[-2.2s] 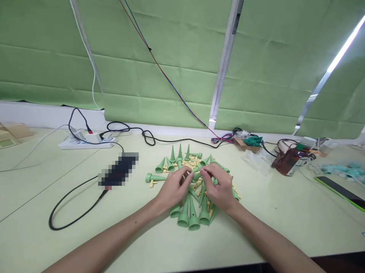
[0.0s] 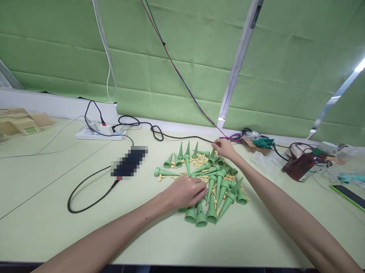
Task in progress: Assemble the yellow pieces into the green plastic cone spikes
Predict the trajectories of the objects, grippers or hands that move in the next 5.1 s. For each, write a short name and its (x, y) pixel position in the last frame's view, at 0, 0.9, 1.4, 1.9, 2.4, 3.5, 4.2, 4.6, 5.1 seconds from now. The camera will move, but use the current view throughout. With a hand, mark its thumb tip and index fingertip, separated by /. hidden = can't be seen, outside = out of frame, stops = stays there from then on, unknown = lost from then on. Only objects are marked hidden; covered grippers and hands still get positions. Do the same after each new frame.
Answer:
green plastic cone spike: hidden hidden hidden hidden hidden (199, 166) (194, 164) (190, 163) (192, 166)
left hand: (206, 189)/(197, 195) (206, 186)/(197, 193) (206, 187)/(198, 193) (207, 186)/(198, 193) (206, 183)/(198, 191) (201, 165)/(196, 179) (199, 164)/(189, 173) stops
right hand: (213, 144)/(213, 148) (211, 159)/(212, 160) (210, 162)/(212, 162) (213, 156)/(214, 159) (216, 152)/(218, 156) (206, 175)/(202, 170) (203, 177)/(201, 169) (222, 163)/(220, 165) (222, 155)/(226, 157)

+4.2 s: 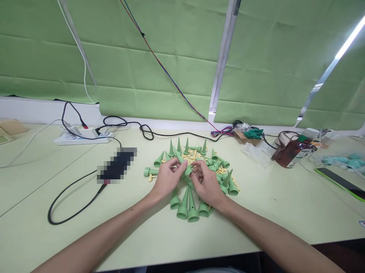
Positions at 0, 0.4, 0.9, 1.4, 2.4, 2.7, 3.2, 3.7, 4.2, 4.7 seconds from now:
small yellow plastic valve: hidden hidden hidden hidden hidden hidden hidden hidden (199, 163) (199, 151)
right hand: (193, 174)/(191, 167) (208, 159)/(207, 161) (213, 150)/(218, 152) (211, 155)/(215, 157) (205, 149)/(207, 151) (196, 161)/(201, 163) (200, 161)/(200, 162) (198, 164)/(200, 164) (200, 164)/(203, 165) (202, 151)/(201, 155)

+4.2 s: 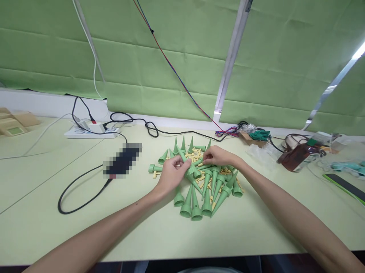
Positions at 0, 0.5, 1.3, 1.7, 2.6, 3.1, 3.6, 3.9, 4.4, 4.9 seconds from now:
green plastic cone spike: (186, 162) (186, 162) (188, 165) (189, 165) (190, 166) (190, 167) (191, 168) (192, 169) (194, 170) (192, 166)
small yellow plastic valve: (203, 162) (205, 150) (195, 167) (194, 166) (196, 167) (195, 167) (196, 167) (196, 168) (198, 168) (198, 164)
left hand: (192, 159)/(180, 169) (193, 159)/(182, 170) (194, 162)/(184, 173) (194, 162)/(184, 172) (194, 163)/(183, 173) (194, 162)/(183, 172) (195, 164)/(184, 174) (196, 165)/(184, 175) (197, 170)/(188, 178) (195, 165)/(187, 173)
right hand: (205, 163)/(207, 164) (208, 150)/(207, 154) (196, 171)/(196, 175) (196, 170)/(193, 165) (197, 168)/(196, 169) (199, 167)/(195, 168) (198, 167)/(194, 168) (198, 167)/(195, 169) (199, 166)/(197, 170) (200, 165)/(197, 165)

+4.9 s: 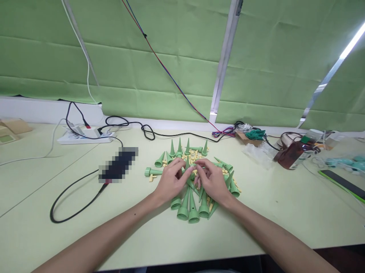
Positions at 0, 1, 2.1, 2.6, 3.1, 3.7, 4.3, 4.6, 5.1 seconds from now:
left hand: (191, 167)/(183, 176) (188, 162)/(180, 172) (186, 165)/(188, 176) (185, 160)/(186, 170) (190, 162)/(186, 180) (195, 171)/(191, 169) (187, 175)/(196, 167) (187, 176)/(194, 166) (186, 175)/(191, 163)
right hand: (196, 167)/(193, 167) (193, 173)/(188, 170) (194, 169)/(196, 178) (199, 164)/(196, 169) (199, 165)/(196, 168) (200, 164)/(199, 170) stops

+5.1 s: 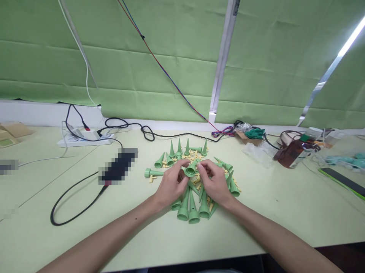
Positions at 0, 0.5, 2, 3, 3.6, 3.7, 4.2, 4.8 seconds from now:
left hand: (185, 176)/(190, 163) (189, 164)/(189, 179) (186, 175)/(197, 169) (193, 166)/(187, 179) (198, 174)/(193, 173) (199, 175)/(194, 171) (198, 178)/(198, 174) (191, 166)/(187, 177)
right hand: (199, 166)/(197, 171) (199, 166)/(196, 171) (197, 166)/(196, 172) (198, 166)/(199, 175) (199, 165)/(203, 177) (199, 166)/(203, 178) unknown

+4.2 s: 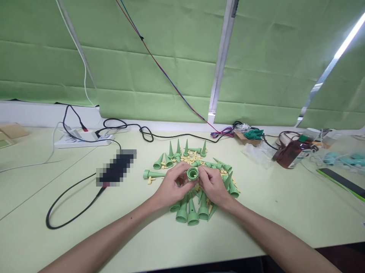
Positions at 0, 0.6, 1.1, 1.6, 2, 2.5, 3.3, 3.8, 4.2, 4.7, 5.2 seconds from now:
left hand: (197, 179)/(197, 175) (190, 167)/(186, 179) (191, 169)/(185, 180) (194, 178)/(188, 181) (194, 179)/(198, 173) (190, 167)/(185, 181) (196, 178)/(195, 169) (193, 173)/(191, 171) (188, 165)/(184, 183) (192, 170)/(190, 179) (193, 174)/(192, 174)

